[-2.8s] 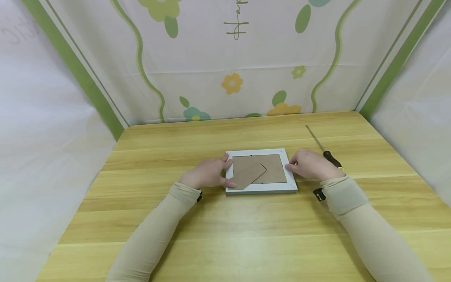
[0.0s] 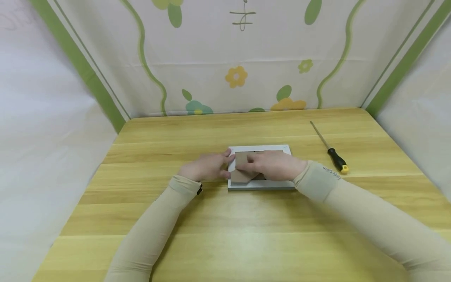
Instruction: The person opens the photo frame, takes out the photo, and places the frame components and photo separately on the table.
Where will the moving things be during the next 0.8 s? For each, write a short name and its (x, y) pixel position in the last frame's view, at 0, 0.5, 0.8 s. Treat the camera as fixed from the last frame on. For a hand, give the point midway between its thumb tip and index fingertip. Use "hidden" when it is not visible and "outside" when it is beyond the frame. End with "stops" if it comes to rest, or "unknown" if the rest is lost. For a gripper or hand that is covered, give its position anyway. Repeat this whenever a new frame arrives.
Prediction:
brown backing board: (257, 164) (262, 152) (271, 143)
right hand: (247, 172) (252, 161) (266, 136)

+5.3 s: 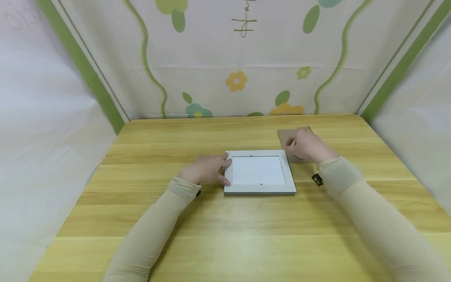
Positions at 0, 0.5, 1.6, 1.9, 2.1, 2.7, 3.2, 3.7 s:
photo print of a potted plant: (258, 171) (258, 171) (258, 171) (258, 171) (258, 170) (258, 169) (259, 168) (260, 158)
right hand: (288, 149) (275, 166) (274, 167) (275, 165) (275, 167) (274, 167) (277, 157) (284, 153)

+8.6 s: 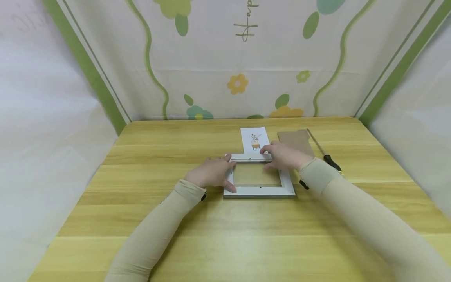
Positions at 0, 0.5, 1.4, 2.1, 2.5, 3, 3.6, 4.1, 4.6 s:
white photo frame: (259, 175) (259, 175) (259, 175) (256, 164) (256, 167) (256, 168) (258, 173) (259, 177) (260, 188)
clear plastic pane: (256, 175) (256, 175) (256, 175) (255, 163) (255, 167) (256, 168) (258, 172) (259, 163) (264, 143)
right hand: (263, 161) (257, 158) (258, 161) (258, 143) (256, 145) (251, 149) (250, 160) (257, 145) (265, 127)

